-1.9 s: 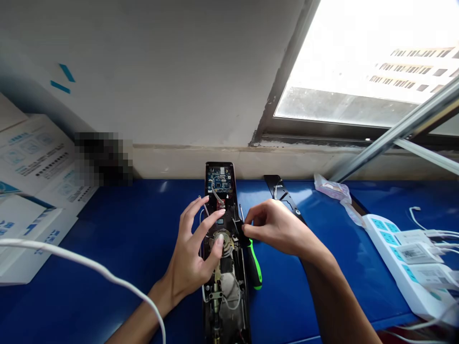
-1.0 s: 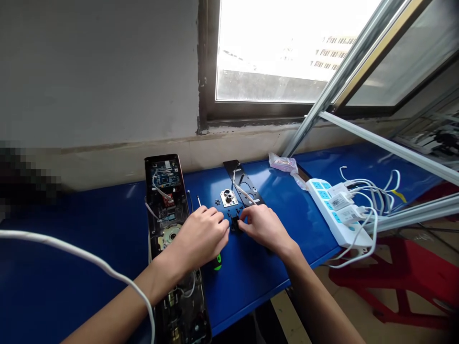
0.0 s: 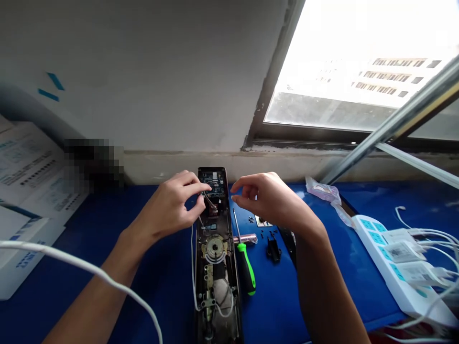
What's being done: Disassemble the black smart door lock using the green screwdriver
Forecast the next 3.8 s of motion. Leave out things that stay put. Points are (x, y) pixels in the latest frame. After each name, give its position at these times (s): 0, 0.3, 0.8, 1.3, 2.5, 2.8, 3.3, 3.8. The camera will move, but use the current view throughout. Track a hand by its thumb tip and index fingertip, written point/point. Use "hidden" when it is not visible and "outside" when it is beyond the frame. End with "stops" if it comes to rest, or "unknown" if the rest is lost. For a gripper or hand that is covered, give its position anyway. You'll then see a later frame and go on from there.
small reddish circuit board: (212, 210) (212, 210) (212, 211) hidden (250, 201) (248, 206) stops
left hand: (204, 195)/(213, 189) (202, 200)/(213, 196) (205, 193)/(209, 195) (207, 190)/(213, 189) (245, 222)/(248, 221) (245, 223)/(248, 222) (245, 224)/(247, 224) (214, 189)/(221, 184)
right hand: (235, 199)/(232, 200) (224, 211)/(214, 211) (220, 211)/(213, 214) (218, 212)/(219, 215) (246, 208)/(244, 203) (245, 207)/(245, 202) (245, 207)/(245, 202) (247, 190)/(246, 188)

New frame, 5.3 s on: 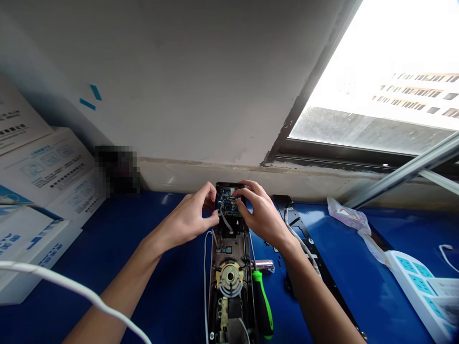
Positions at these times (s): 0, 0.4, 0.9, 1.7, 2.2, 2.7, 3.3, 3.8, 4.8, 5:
right hand: (240, 200)/(232, 197) (238, 200)/(233, 199) (239, 202)/(233, 201) (242, 206)/(237, 204) (242, 205)/(235, 202) (244, 208)/(234, 202) (246, 210)/(234, 202) (248, 214)/(232, 205) (245, 209)/(234, 204) (245, 209)/(234, 204)

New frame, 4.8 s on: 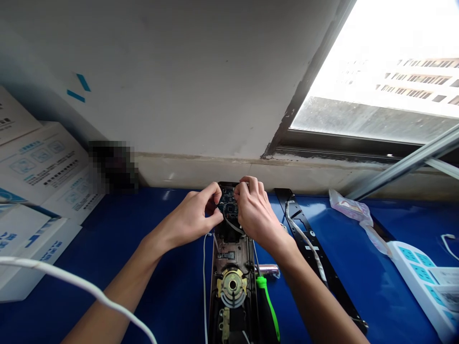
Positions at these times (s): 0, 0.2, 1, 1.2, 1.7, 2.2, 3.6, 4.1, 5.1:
green and black screwdriver: (263, 290) (263, 290) (263, 290) (263, 290) (263, 290) (263, 290) (263, 290) (263, 290) (297, 238)
left hand: (219, 212)/(216, 206) (219, 212)/(216, 206) (220, 211)/(218, 205) (221, 211)/(218, 204) (221, 210)/(217, 205) (219, 211)/(216, 205) (221, 210)/(217, 206) (221, 211)/(219, 207) (233, 213)/(236, 205)
right hand: (245, 203)/(235, 198) (245, 203)/(234, 198) (244, 202)/(236, 199) (244, 201)/(235, 199) (244, 202)/(235, 200) (245, 204)/(235, 200) (253, 197)/(238, 198) (270, 212)/(263, 211) (284, 234)/(280, 220)

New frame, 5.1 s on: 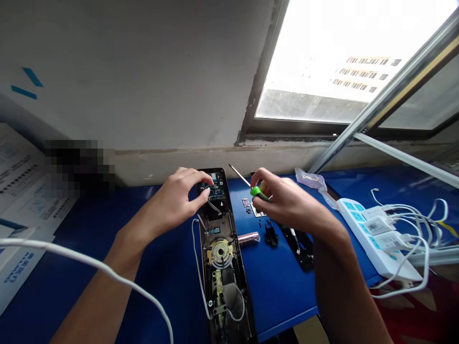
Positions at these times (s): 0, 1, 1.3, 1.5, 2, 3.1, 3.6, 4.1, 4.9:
green and black screwdriver: (257, 192) (237, 141) (234, 144) (233, 142) (235, 145) (231, 151) (235, 149) (236, 147) (243, 144)
left hand: (212, 190)/(215, 184) (211, 187)/(215, 185) (216, 195)/(230, 180) (216, 196)/(231, 181) (218, 196)/(229, 182) (216, 195)/(227, 184) (209, 185)/(215, 173) (214, 194)/(216, 174) (218, 198)/(219, 179)
right hand: (254, 200)/(251, 191) (241, 148)/(251, 123) (236, 155)/(241, 131) (234, 155)/(236, 134) (232, 155)/(235, 137) (230, 157)/(233, 140) (228, 155)/(235, 141) (231, 160)/(230, 142) (231, 152)/(242, 149)

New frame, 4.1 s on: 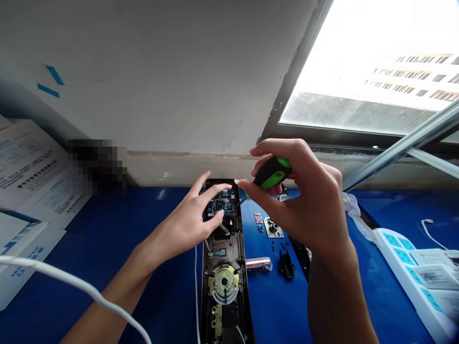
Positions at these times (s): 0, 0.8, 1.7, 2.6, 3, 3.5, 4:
green and black screwdriver: (263, 181) (270, 178) (268, 184) (273, 183) (273, 184) (271, 185) (274, 183)
left hand: (224, 209)/(228, 185) (228, 215)/(231, 191) stops
right hand: (249, 180)/(251, 158) (250, 170)/(266, 168) (256, 183)/(248, 163) (258, 188)/(258, 168) (266, 189)/(266, 152) (267, 188)/(263, 156) (271, 190)/(263, 152)

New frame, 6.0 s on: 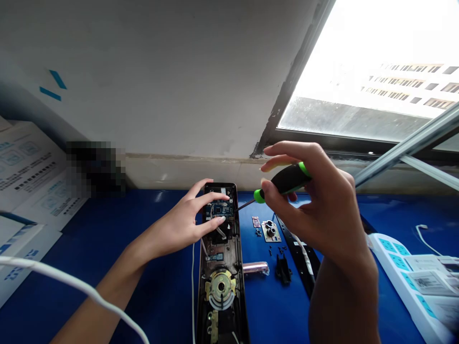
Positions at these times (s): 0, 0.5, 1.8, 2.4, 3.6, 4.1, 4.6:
green and black screwdriver: (273, 188) (310, 170) (347, 199) (345, 198) (299, 182) (241, 167) (214, 178)
left hand: (226, 216)/(229, 198) (233, 219)/(237, 204) (260, 220)/(260, 229) (257, 223)/(260, 228) (208, 189)/(215, 182) (204, 192)/(213, 186) (192, 202)/(209, 206)
right hand: (269, 187)/(266, 156) (311, 166)/(324, 134) (345, 197)/(337, 173) (343, 199)/(336, 174) (288, 169)/(315, 122) (237, 166)/(258, 126) (209, 186)/(213, 146)

